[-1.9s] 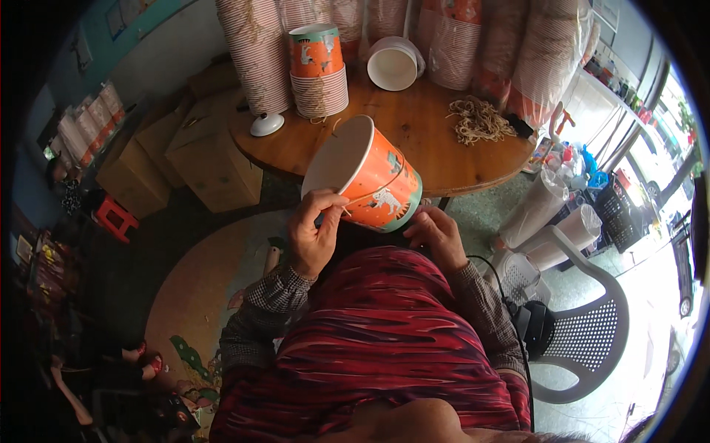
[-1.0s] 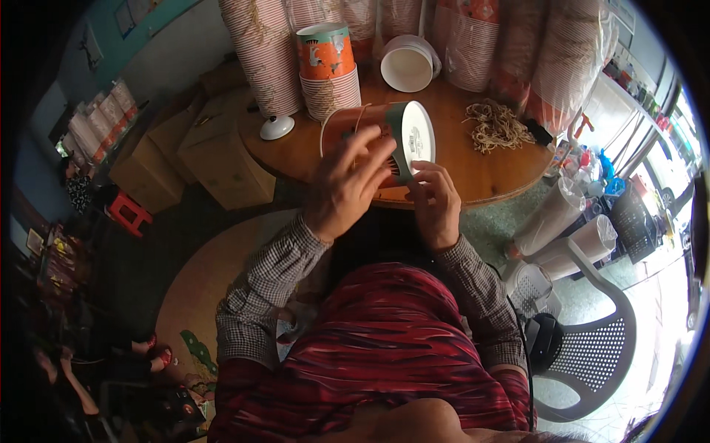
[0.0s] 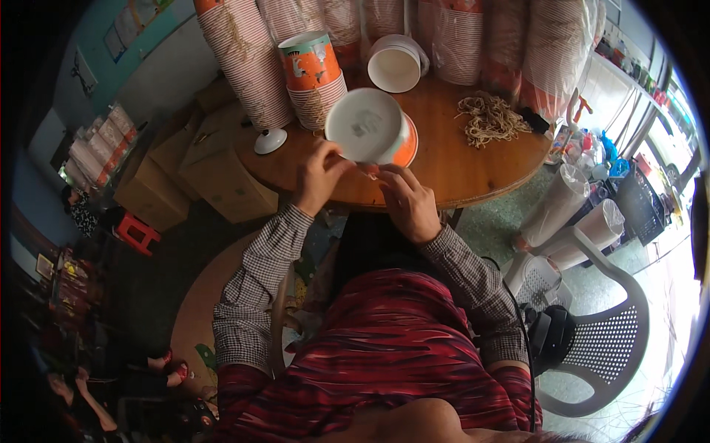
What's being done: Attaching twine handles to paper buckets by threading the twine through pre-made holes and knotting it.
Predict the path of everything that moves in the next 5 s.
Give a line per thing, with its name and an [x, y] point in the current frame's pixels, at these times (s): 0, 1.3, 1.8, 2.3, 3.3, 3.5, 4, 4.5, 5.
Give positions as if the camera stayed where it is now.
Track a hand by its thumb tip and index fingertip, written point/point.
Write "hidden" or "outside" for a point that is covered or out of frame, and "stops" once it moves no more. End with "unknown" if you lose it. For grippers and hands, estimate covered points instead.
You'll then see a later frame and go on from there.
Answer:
orange paper bucket: [373, 133] [308, 40] [311, 56] stops
orange paper bucket: [394, 68] [394, 68] [394, 68] [394, 68] [394, 68] [396, 68] [409, 71] [405, 77] [400, 93]
left hand: [349, 160]/[341, 150] [290, 28]/[280, 30] [294, 41]/[283, 44] [298, 46]/[288, 50] [375, 58]/[376, 48] [387, 67]/[383, 48] [386, 68]/[382, 64] [380, 73]/[375, 69] [372, 86]/[367, 85]
right hand: [389, 187]/[385, 176] [392, 250]/[385, 238] [393, 248]/[387, 238] [393, 248]/[387, 238] [395, 249]/[390, 240] [401, 249]/[398, 244] [404, 251]/[400, 242] [401, 253]/[394, 243] [394, 254]/[387, 243]

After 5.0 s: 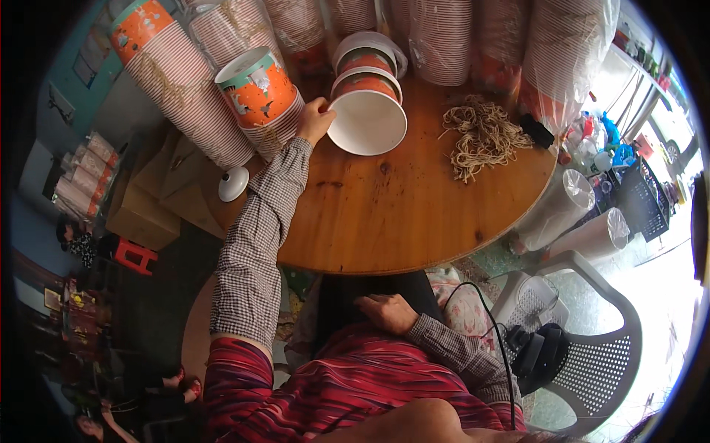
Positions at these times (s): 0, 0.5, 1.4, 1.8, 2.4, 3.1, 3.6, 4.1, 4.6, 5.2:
orange paper bucket: [367, 115] [344, 177] [312, 218] stops
few nested orange paper buckets: [366, 69] [366, 90] stops
strand of twine: hidden hidden hidden hidden hidden hidden hidden [415, 202] [394, 155] [394, 155]
left hand: [334, 110]/[328, 109] [299, 186]/[300, 163] [304, 285]/[286, 264] [338, 304]/[340, 292] [343, 300]/[349, 294] [357, 309]/[362, 304] [369, 324]/[373, 318] [339, 306]/[346, 300] [247, 206]/[249, 194] [241, 135]/[241, 130]
right hand: [370, 312]/[362, 301] [409, 269]/[406, 260] [429, 161]/[437, 138] [433, 151]/[444, 128] [434, 152]/[442, 137] [429, 154]/[442, 151] [427, 171]/[437, 171] [396, 216]/[406, 210] [385, 170]/[383, 164] [319, 120]/[325, 110]

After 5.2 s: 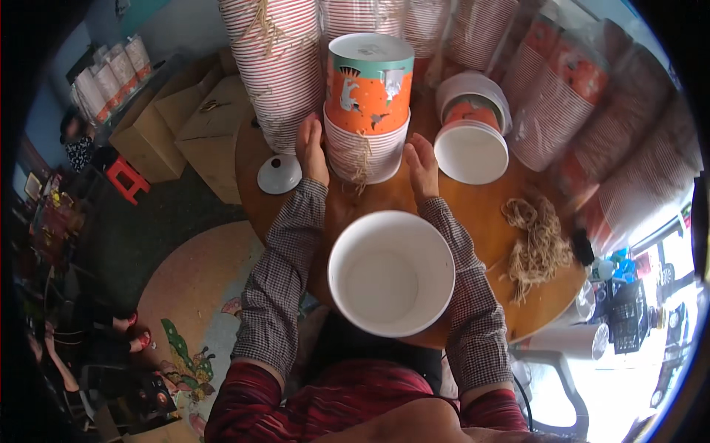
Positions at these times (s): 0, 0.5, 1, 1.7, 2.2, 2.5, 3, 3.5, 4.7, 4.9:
orange paper bucket: [390, 274] [390, 274] [390, 274] [390, 274] [390, 274] [390, 274] [390, 274] [390, 274] [392, 252] [422, 185]
right hand: [409, 146]/[415, 135] [379, 166]/[406, 125] [372, 170]/[402, 128] [400, 131]/[409, 119] [369, 141]/[371, 135] [373, 139]/[374, 132] [378, 138]/[380, 132] [408, 129]/[407, 126] [514, 204]/[515, 203] [515, 209]/[515, 208]

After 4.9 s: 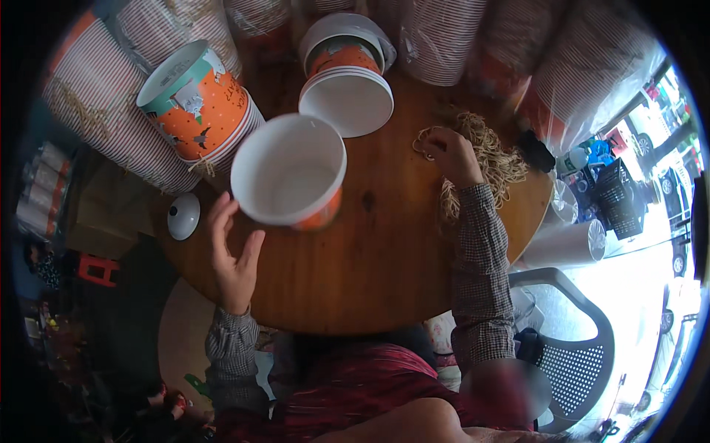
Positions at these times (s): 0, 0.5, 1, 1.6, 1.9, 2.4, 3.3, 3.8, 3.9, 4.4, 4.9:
orange paper bucket: [291, 174] [307, 145] stops
few nested orange paper buckets: [346, 91] [346, 91] [346, 91] [346, 91] [346, 91] [339, 82] [350, 75] [341, 71] stops
strand of twine: hidden [440, 206] [408, 206] [276, 286] [368, 217] [375, 224] [373, 211] [366, 208] [361, 206] [351, 226] [360, 226]
left hand: [259, 238]/[242, 215] [438, 234]/[449, 224] [379, 209]/[381, 216] [226, 258]/[229, 261] [363, 211]/[370, 211] [378, 216]/[384, 220] [373, 206]/[378, 209] [367, 210]/[368, 207] [363, 209]/[363, 206] [350, 210]/[351, 212] [355, 220]/[356, 230]
right hand: [427, 143]/[429, 141] [418, 129]/[414, 132] [429, 123]/[425, 126] [443, 110]/[438, 113] [420, 123]/[412, 135] [388, 130]/[382, 126] [354, 121]/[350, 112] [397, 136]/[392, 143] [395, 147]/[389, 155] [356, 218]/[351, 227] [360, 219]/[361, 227]

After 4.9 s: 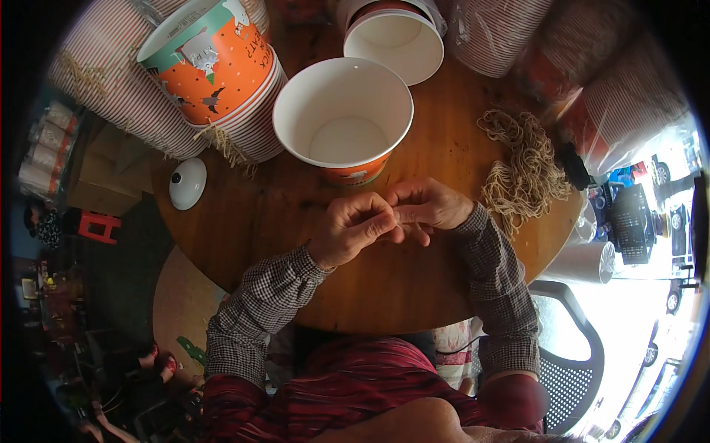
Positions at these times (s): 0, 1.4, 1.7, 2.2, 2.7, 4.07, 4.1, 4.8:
strand of twine: [397, 224] [377, 198] [379, 197] [375, 204] hidden hidden hidden hidden
strand of twine: hidden hidden hidden hidden [500, 128] [429, 163] stops
left hand: [393, 216]/[390, 226] [371, 187]/[377, 206] [378, 189]/[371, 197] [375, 194]/[369, 195] [368, 211]/[366, 211] [376, 193]/[374, 209] [374, 190]/[373, 208] [369, 196]/[365, 200]
right hand: [395, 212]/[394, 221] [382, 201]/[379, 202] [380, 207]/[377, 203] [382, 200]/[382, 198] [515, 113]/[508, 115] [387, 206]/[382, 200] [387, 205]/[384, 201] [387, 207]/[387, 204]

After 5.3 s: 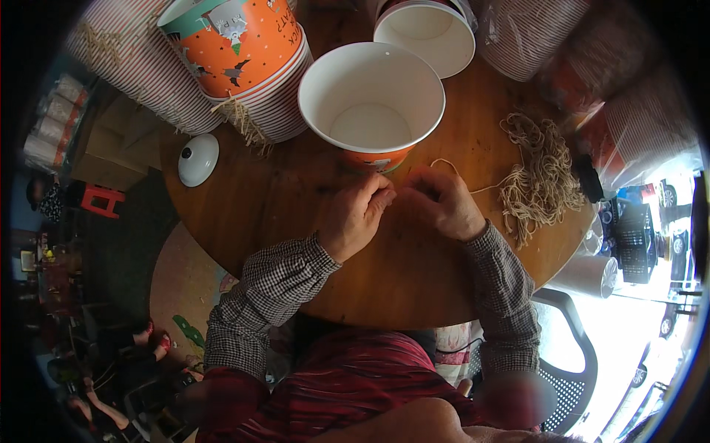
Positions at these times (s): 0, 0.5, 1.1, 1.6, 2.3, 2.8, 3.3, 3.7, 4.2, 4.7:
orange paper bucket: [372, 105] [372, 105] [370, 104] [364, 118] [366, 119] [370, 121] [360, 110] [356, 107] [371, 92] [378, 96]
strand of twine: [447, 163] [445, 163] [439, 197] [475, 197] [472, 195] [473, 194] [463, 192] [459, 192] [439, 182] [456, 185]
left hand: [391, 191]/[389, 190] [391, 195]/[386, 187] [338, 155]/[348, 126] [391, 170]/[402, 150] [394, 167]/[407, 148] [395, 175]/[406, 160] [392, 172]/[401, 162] [390, 167]/[392, 164] [386, 141]/[388, 138] [403, 157]/[403, 153]
right hand: [408, 195]/[411, 192] [407, 199]/[410, 195] [403, 192]/[404, 195] [417, 181]/[410, 181] [421, 174]/[411, 179] [412, 175]/[406, 179] [402, 168]/[399, 167] [401, 161]/[398, 161] [419, 176]/[419, 169] [418, 153]/[411, 140]

